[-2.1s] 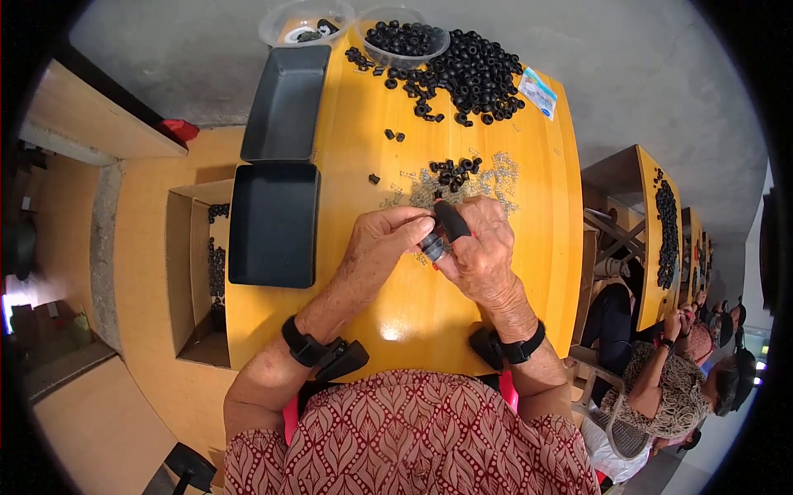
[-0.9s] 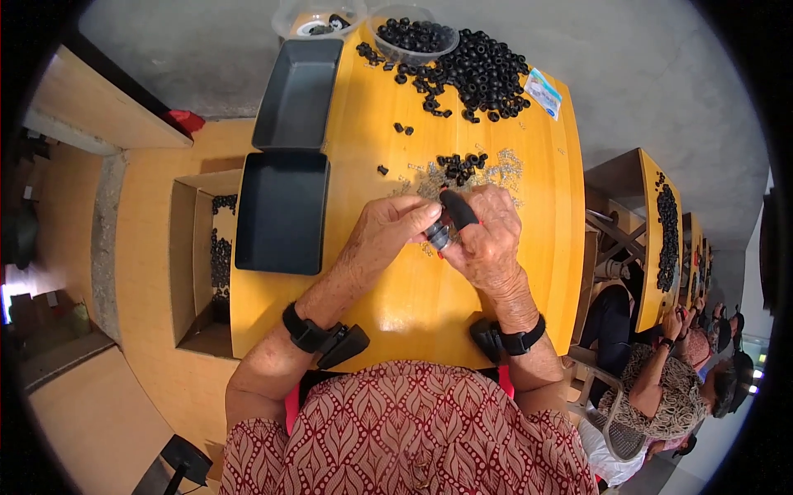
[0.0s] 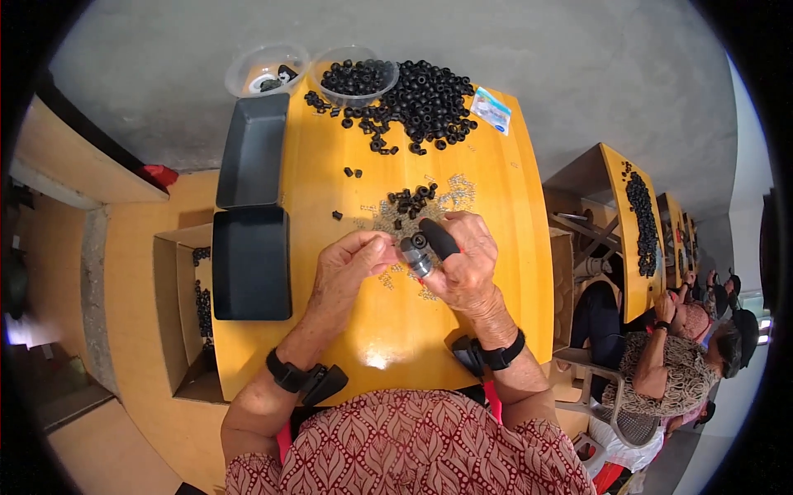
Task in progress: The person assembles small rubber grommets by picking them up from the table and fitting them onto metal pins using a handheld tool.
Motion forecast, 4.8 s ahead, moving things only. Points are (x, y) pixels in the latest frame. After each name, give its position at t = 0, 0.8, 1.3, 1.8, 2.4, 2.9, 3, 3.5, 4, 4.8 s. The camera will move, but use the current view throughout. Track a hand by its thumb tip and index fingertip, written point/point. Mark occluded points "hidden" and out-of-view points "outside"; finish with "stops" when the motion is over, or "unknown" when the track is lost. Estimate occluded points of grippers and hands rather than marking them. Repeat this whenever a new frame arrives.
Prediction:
black round rubber grommet: (419, 240) (407, 262) (328, 269) hidden hidden hidden hidden hidden hidden hidden
left hand: (380, 241)/(393, 240) (403, 272)/(403, 246) (321, 284)/(312, 258) (165, 305)/(155, 294) (367, 293)/(383, 274) (380, 224)/(387, 216) (374, 219)/(382, 210) (379, 232)/(387, 225) stops
right hand: (413, 255)/(425, 229) (407, 276)/(415, 248) (374, 291)/(372, 264) (421, 275)/(416, 255) (494, 275)/(497, 260) (545, 284)/(551, 279) (559, 275)/(563, 270) (499, 171)/(503, 165) (456, 142)/(463, 135) (454, 150)/(453, 140)

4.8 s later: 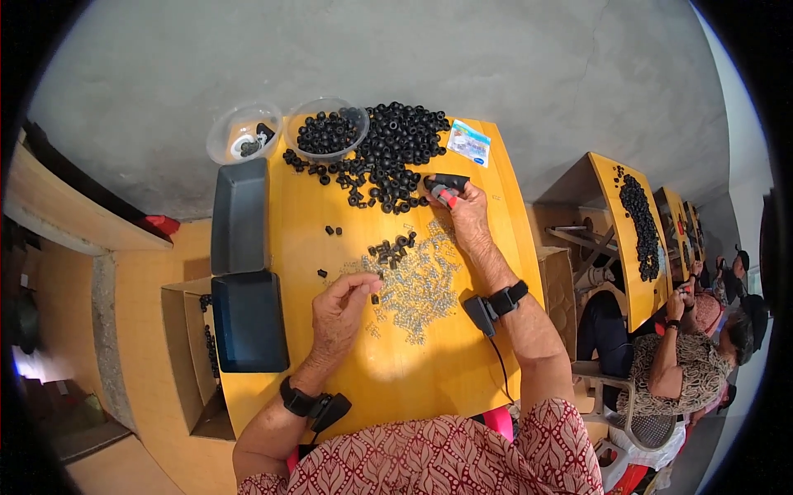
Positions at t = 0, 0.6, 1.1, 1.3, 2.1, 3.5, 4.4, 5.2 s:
black round rubber grommet: (429, 182) (383, 285) (387, 291) (386, 291) (385, 291) (384, 288) (388, 288) (391, 290)
left hand: (369, 285)/(376, 278) (379, 292)/(382, 278) (381, 297)/(381, 285) (382, 299)/(384, 285) (380, 296)/(384, 286) (378, 291)/(384, 280) (384, 293)/(389, 280) (386, 296)/(389, 281)
right hand: (434, 190)/(433, 180) (394, 303)/(389, 284) (398, 311)/(397, 294) (399, 308)/(399, 293) (462, 221)/(455, 204) (456, 217)/(460, 208) (418, 232)/(424, 221) (412, 229)/(418, 221)

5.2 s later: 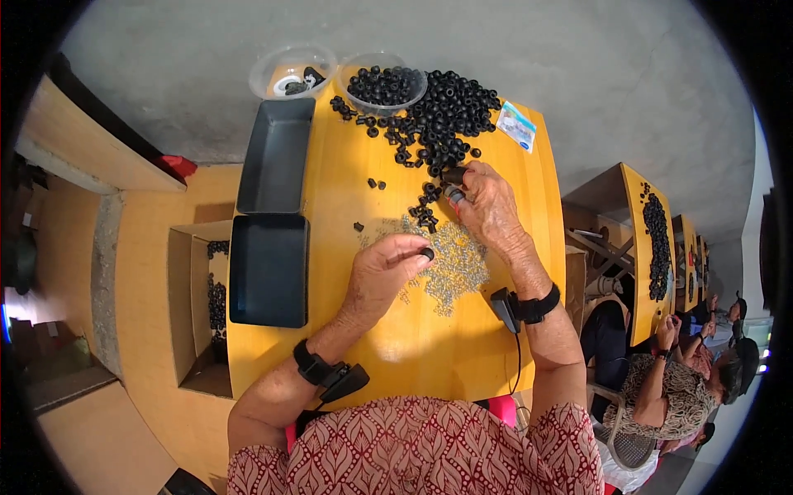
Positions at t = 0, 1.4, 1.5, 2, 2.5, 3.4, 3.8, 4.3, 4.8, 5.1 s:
black round rubber grommet: (428, 254) (422, 242) (420, 242) (414, 234) (405, 228) (399, 223) (401, 223) (400, 222) (406, 226) (416, 236)
left hand: (422, 259)/(426, 244) (416, 246)/(420, 233) (415, 246)/(419, 233) (406, 237)/(415, 225) (396, 230)/(402, 220) (392, 227)/(398, 215) (393, 227)/(399, 216) (391, 224)/(398, 216) (398, 229)/(406, 218) (415, 245)/(416, 227)
right hand: (455, 196)/(463, 189) (449, 194)/(453, 182) (447, 196)/(453, 183) (464, 223)/(460, 206) (428, 338)/(429, 329) (440, 272)/(445, 265) (448, 264)/(460, 261) (424, 275)/(428, 266) (439, 268)/(433, 246) (434, 262)/(427, 233)

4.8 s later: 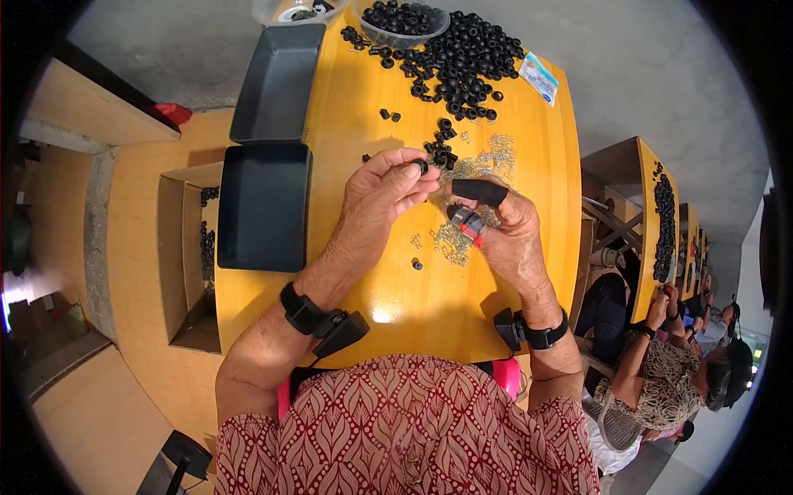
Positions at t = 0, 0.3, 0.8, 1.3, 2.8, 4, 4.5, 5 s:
black round rubber grommet: (420, 166) (431, 178) (430, 182) (429, 178) (411, 161) (422, 169) (434, 181) (445, 189)
left hand: (412, 169)/(421, 158) (430, 187)/(432, 168) (432, 195)/(431, 175) (429, 190)/(429, 171) (412, 168)/(414, 158) (417, 173)/(427, 164) (423, 183)/(435, 173) (437, 194)/(445, 180)
right hand: (455, 215)/(451, 189) (450, 207)/(446, 174) (443, 214)/(442, 165) (452, 216)/(458, 201) (431, 248)/(440, 244) (457, 209)/(454, 193) stops

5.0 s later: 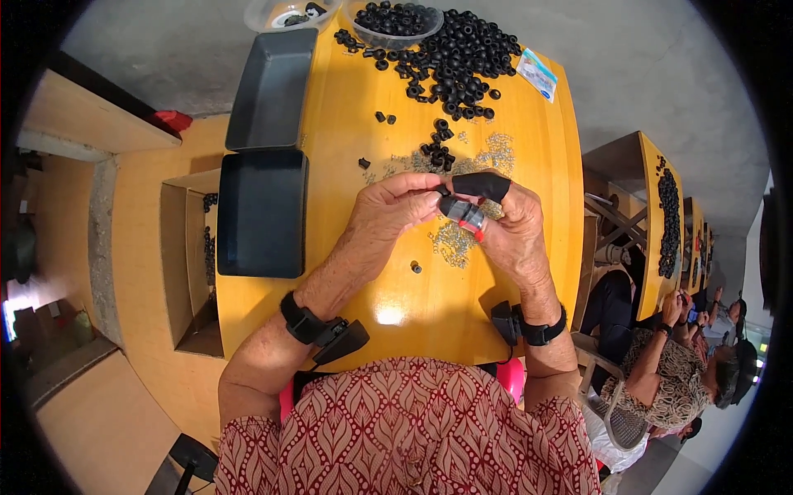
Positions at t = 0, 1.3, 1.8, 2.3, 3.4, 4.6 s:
small black cylindrical insert: (415, 266) (415, 266) (415, 266) (413, 271) (450, 196) (441, 191)
left hand: (433, 196)/(441, 182) (432, 196)/(440, 187) (431, 195)/(439, 184) (424, 187)/(433, 175) (425, 189)/(431, 180) (425, 195)/(425, 178)
right hand: (449, 210)/(453, 190) (455, 214)/(456, 196) (459, 225)/(459, 204) (428, 293)/(434, 289) (452, 216)/(453, 193) (450, 217)/(458, 198)

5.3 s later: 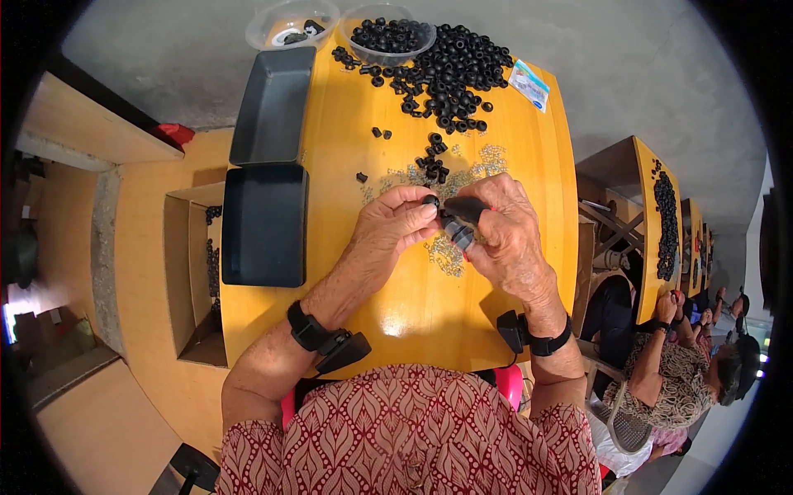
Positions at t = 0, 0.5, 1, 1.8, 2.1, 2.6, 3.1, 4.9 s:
black round rubber grommet: (431, 202) (432, 203) (440, 208) (444, 210) (445, 213) (446, 214) (447, 216) (442, 210)
small black cylindrical insert: (442, 212) (449, 211) (456, 210) (461, 212) (458, 212) (456, 212) (453, 216) hidden
left hand: (427, 209)/(430, 197) (430, 210)/(433, 199) (431, 207)/(442, 199) (434, 210)/(445, 203) (436, 213)/(446, 205) stops
right hand: (460, 237)/(461, 219) (455, 231)/(453, 211) (469, 223)/(468, 205) (472, 225)/(472, 206) (474, 226)/(469, 207) (474, 225)/(468, 208) (477, 237)/(468, 215) (450, 238)/(457, 205)

